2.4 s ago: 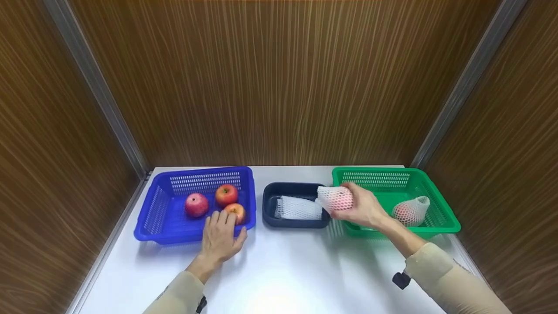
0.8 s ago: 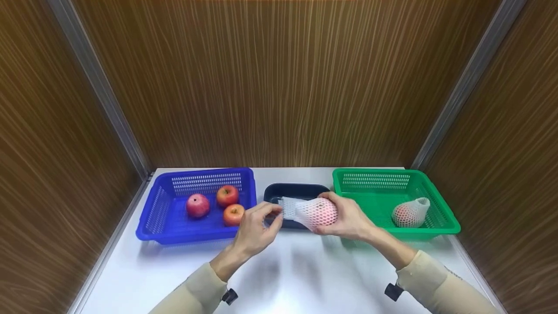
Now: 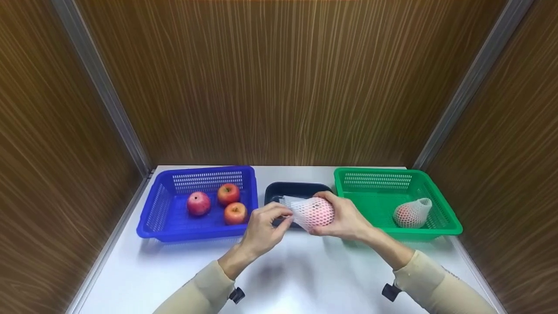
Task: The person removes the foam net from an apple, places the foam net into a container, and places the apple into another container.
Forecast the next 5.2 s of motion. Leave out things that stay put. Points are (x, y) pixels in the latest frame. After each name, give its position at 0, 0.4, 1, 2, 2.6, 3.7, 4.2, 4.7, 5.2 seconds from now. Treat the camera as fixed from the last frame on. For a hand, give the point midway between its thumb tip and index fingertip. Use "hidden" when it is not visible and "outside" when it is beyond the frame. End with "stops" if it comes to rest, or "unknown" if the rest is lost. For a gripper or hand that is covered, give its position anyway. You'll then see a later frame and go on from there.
red apple: (319, 213) (319, 213) (318, 213) (306, 217) (297, 218) (281, 218) (275, 217) stops
white foam net: (312, 213) (312, 213) (310, 213) (305, 217) (304, 218) (311, 215) (312, 202) (306, 192) (300, 195)
left hand: (299, 213) (295, 210) (301, 211) (305, 220) (305, 218) (295, 216) (289, 214) (284, 215) (284, 216)
right hand: (316, 212) (314, 212) (313, 211) (309, 217) (308, 218) (320, 211) (326, 198) (319, 188) (313, 189)

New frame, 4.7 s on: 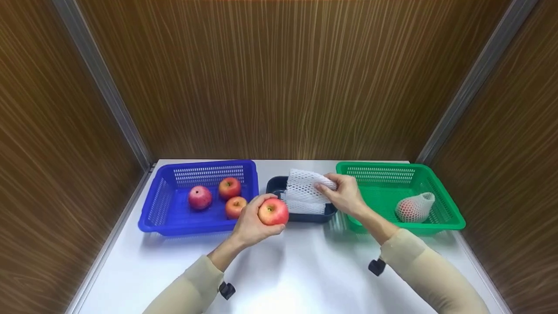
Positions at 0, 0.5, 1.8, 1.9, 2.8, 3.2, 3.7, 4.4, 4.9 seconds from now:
red apple: (273, 213) (273, 213) (269, 213) (269, 212) (256, 204) (247, 201) (237, 201) (221, 199) (214, 202)
white foam net: (308, 187) (302, 189) (296, 197) (296, 197) (298, 186) (301, 184) stops
left hand: (286, 210) (285, 210) (282, 210) (281, 209) (267, 200) (258, 196) (248, 196) (230, 194) (222, 198)
right hand: (321, 183) (314, 183) (313, 196) (313, 196) (315, 184) (320, 184) (331, 187) (344, 196) (357, 205)

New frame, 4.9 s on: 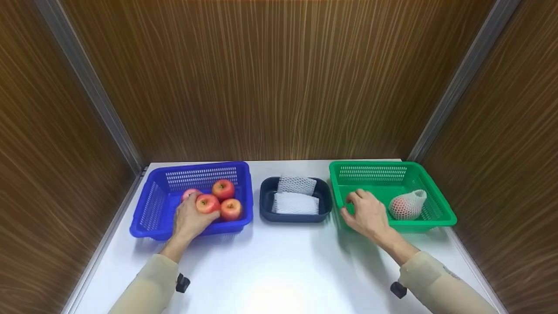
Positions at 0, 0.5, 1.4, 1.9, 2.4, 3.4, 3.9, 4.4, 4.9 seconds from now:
left hand: (215, 201) (215, 205) (215, 206) (216, 209) (216, 208) (218, 198) (225, 202) (228, 209) (230, 212)
right hand: (351, 204) (359, 211) (360, 218) stops

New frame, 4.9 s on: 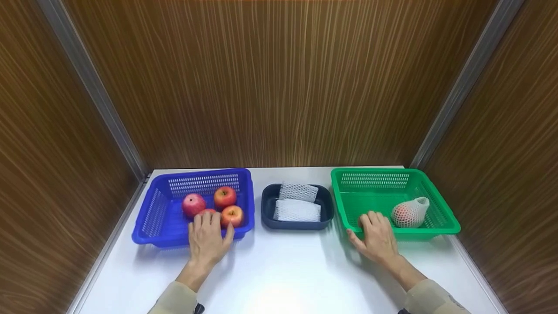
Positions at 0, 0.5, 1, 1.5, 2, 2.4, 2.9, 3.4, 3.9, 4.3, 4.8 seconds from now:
white foam net: (411, 213) (411, 213) (411, 213) (411, 213) (411, 213) (411, 213) (411, 213) (397, 213) (397, 212) stops
right hand: (360, 227) (360, 227) (362, 222) (364, 211) (372, 198) (380, 194) (391, 195) (408, 198) (410, 206) (409, 208) (406, 203)

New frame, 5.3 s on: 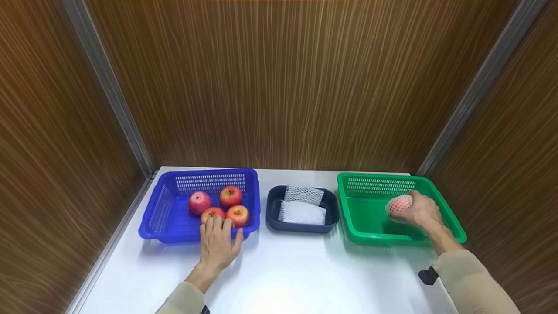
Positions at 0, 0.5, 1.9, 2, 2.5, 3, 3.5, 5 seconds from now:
red-yellow apple: (402, 208) (391, 198) (362, 200) (359, 201) (344, 207) (331, 214) (323, 218) (305, 225)
white foam net: (399, 208) (388, 198) (363, 200) (360, 201) (344, 208) (333, 215) (323, 218) (313, 223)
left hand: (241, 226) (242, 225) (250, 225) (251, 225) (266, 218) (284, 218) (303, 220) (312, 221)
right hand: (405, 202) (390, 195) (362, 197) (358, 198) (343, 205) (330, 211) (321, 215) (309, 222)

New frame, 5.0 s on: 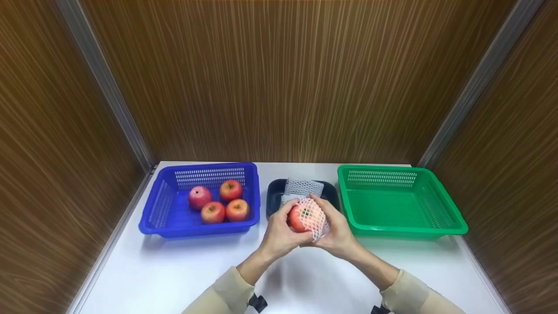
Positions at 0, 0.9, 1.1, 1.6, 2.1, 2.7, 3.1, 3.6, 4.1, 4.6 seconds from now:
red-yellow apple: (305, 218) (298, 221) (296, 221) (292, 222) (284, 220) (280, 221) stops
white foam net: (313, 218) (312, 221) (313, 220) (314, 222) (316, 217) (315, 197) (308, 191) (303, 194) (302, 203) (300, 203)
left hand: (312, 214) (308, 219) (307, 219) (304, 220) (297, 219) (292, 218) stops
right hand: (309, 216) (315, 218) (316, 219) (322, 218) (327, 210) (327, 192) (320, 187) (318, 188) (317, 198) (316, 199)

